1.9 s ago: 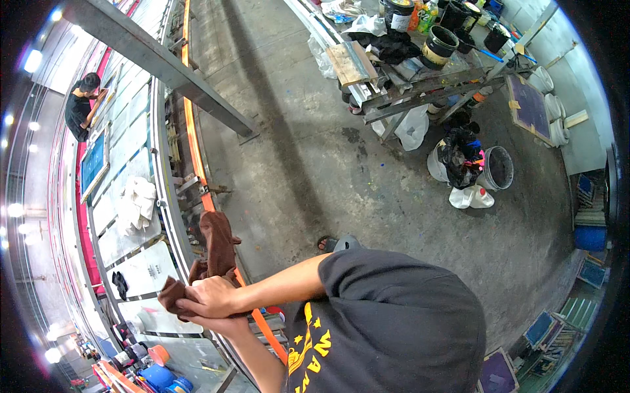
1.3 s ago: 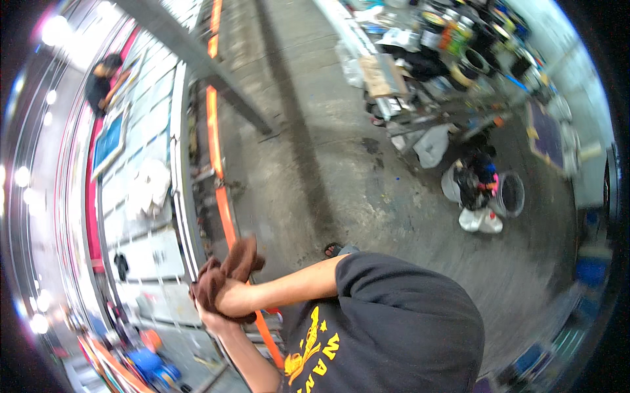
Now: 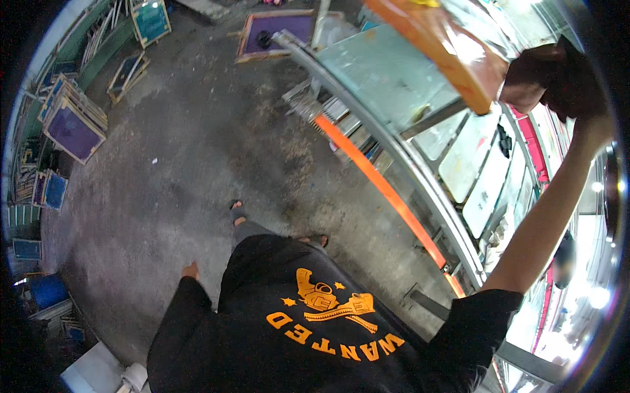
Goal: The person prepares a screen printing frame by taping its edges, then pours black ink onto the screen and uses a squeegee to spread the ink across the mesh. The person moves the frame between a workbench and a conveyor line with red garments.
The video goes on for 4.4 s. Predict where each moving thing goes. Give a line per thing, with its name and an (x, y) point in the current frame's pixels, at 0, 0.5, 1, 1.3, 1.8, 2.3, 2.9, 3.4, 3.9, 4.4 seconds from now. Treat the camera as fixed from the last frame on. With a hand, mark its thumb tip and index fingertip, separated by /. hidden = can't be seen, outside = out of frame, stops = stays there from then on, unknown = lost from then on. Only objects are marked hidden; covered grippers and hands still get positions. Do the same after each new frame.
brown cloth rag: (546, 77) (469, 22) stops
left hand: (192, 260)/(191, 268) (190, 239)/(196, 242) (206, 266)/(211, 272) (205, 259)/(209, 264) (198, 247)/(198, 250) (178, 228)/(183, 230) (152, 158)/(160, 166) (152, 116)/(154, 128) (153, 47)/(149, 54) (199, 6)/(196, 11)
right hand: (564, 73)/(571, 67) (300, 239)/(312, 235) (320, 221)/(328, 220) (232, 202)/(240, 199) (335, 264)/(338, 266) (283, 214)/(288, 214) (270, 199)/(273, 200) (187, 40)/(189, 45) (221, 12)/(220, 17) outside

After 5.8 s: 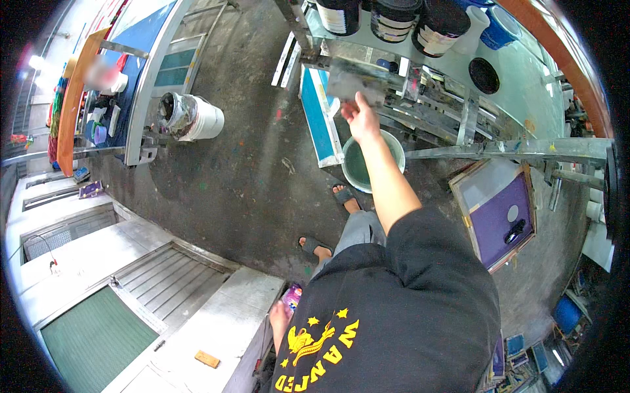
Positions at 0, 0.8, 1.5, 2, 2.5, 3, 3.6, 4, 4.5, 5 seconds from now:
gray ink-stained squeegee: (356, 84) (274, 244) (263, 247) (281, 263) (350, 288) (482, 241) (486, 214) (471, 254) (394, 308) (270, 317)
purple screen printing frame with white handle: (495, 211) (495, 211) (495, 211) (495, 211) (495, 211) (495, 211) (495, 211) (488, 209) (422, 265) (254, 271)
left hand: (279, 300)/(285, 307) (261, 263)/(261, 251) (242, 263)/(236, 251) (259, 256)/(268, 251) (349, 298)/(357, 277) (485, 245)/(474, 232) (491, 212)/(474, 209) (463, 248)/(463, 247) (369, 316)/(388, 303) (255, 329)/(263, 312)
right hand: (359, 93)/(353, 95) (288, 224)/(271, 230) (278, 230)/(272, 228) (292, 271)/(298, 254) (351, 292)/(353, 282) (505, 282)/(505, 277) (525, 260)/(523, 257) (523, 224)/(524, 218) (483, 254)/(482, 260) (322, 244)/(336, 250)

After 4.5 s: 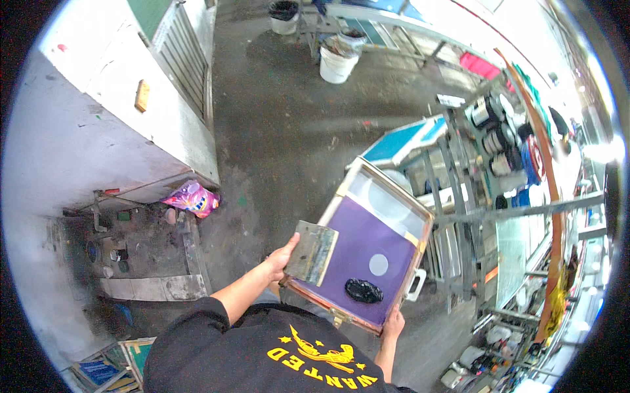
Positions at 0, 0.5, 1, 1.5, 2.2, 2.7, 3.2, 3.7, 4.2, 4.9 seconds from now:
gray ink-stained squeegee: (312, 253) (230, 141) (199, 67) (209, 7) outside outside outside outside outside outside
purple screen printing frame with white handle: (364, 246) (289, 105) (240, 19) outside outside outside outside outside outside outside
left hand: (292, 232)/(308, 246) (209, 129)/(229, 134) (182, 65)/(193, 67) (201, 1)/(208, 7) outside outside outside outside outside outside
right hand: (392, 305)/(384, 314) (352, 142)/(349, 157) (286, 14)/(286, 22) outside outside outside outside outside outside outside

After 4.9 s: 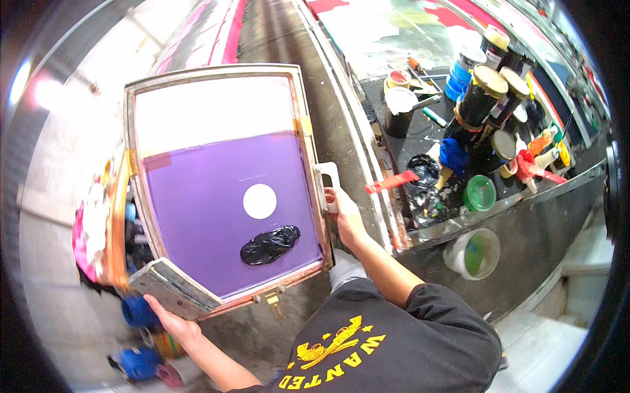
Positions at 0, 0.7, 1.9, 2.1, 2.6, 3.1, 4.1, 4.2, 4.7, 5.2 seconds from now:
gray ink-stained squeegee: (174, 290) (215, 87) (331, 23) (330, 26) (333, 12) (334, 37) (340, 41) (343, 39) (363, 37) (365, 34)
purple screen printing frame with white handle: (226, 187) (279, 56) (360, 30) (362, 32) (363, 40) stops
left hand: (143, 299)/(151, 284) (195, 79)/(203, 82) (330, 12)/(336, 22) (329, 15)/(334, 25) (329, 10)/(334, 12) (325, 37)/(337, 37) (332, 39)/(343, 41) (337, 36)/(347, 39) (357, 35)/(367, 37) (359, 32)/(366, 35)
right hand: (336, 189)/(322, 189) (339, 61)/(343, 63) (389, 49)/(393, 52) (387, 53)/(392, 56) stops

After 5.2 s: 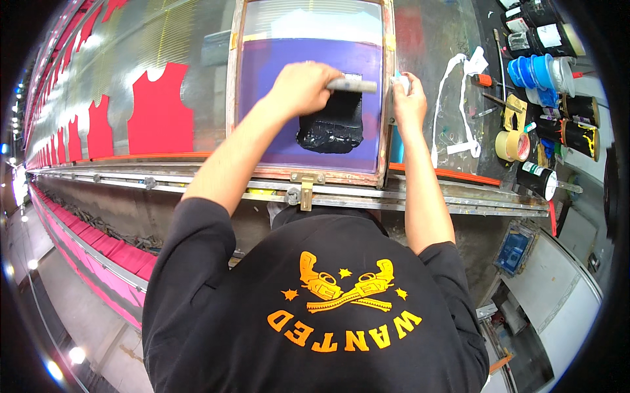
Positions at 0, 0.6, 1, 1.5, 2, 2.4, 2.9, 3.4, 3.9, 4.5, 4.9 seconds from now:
gray ink-stained squeegee: (340, 84) (338, 66) (335, 91) (333, 128) (340, 76) (337, 87) (323, 140) (192, 141) (169, 143) (170, 134) (171, 86)
purple screen printing frame with white handle: (311, 84) (311, 83) (311, 83) (311, 83) (311, 78) (311, 76) (291, 66) (182, 94) (172, 93) (172, 94) (163, 100)
left hand: (325, 91)/(340, 81) (324, 74)/(323, 64) (321, 92)/(323, 83) (316, 142)/(327, 122) (317, 83)/(330, 70) (314, 106)/(331, 84) (303, 162)/(317, 139) (182, 156)/(186, 138) (154, 157)/(160, 141) (158, 144)/(161, 129) (165, 94)/(167, 86)
right hand: (396, 83)/(404, 74) (351, 72)/(362, 65) (355, 98)/(355, 85) (393, 82)/(407, 74) (401, 74)/(405, 74) (403, 72)/(407, 71) (413, 45)/(416, 46) (254, 56)/(264, 56) (205, 74)/(219, 69) (219, 74)/(233, 67) (171, 76)/(184, 61)

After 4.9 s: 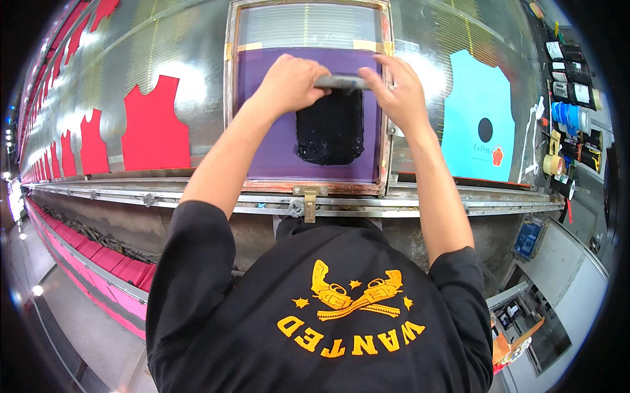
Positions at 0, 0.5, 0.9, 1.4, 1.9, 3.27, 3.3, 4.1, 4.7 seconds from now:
gray ink-stained squeegee: (335, 82) (329, 130) (333, 148) (336, 104) (259, 148) (166, 103) (165, 111) (160, 93) (130, 161)
purple screen printing frame with white handle: (308, 96) (308, 96) (308, 94) (309, 86) (235, 87) (154, 115) (154, 115) (164, 105) (121, 122)
left hand: (323, 91)/(325, 80) (311, 137)/(320, 124) (314, 154)/(326, 136) (313, 122)/(331, 102) (242, 164)/(254, 143) (161, 109)/(164, 103) (159, 116)/(163, 110) (151, 105)/(155, 95) (127, 171)/(126, 157)
right hand: (364, 74)/(378, 60) (348, 139)/(347, 126) (394, 87)/(403, 82) (404, 87)/(409, 78) (337, 59)/(343, 52) (170, 112)/(170, 100) (171, 119)/(169, 108) (216, 85)/(226, 75) (155, 84)/(165, 72)

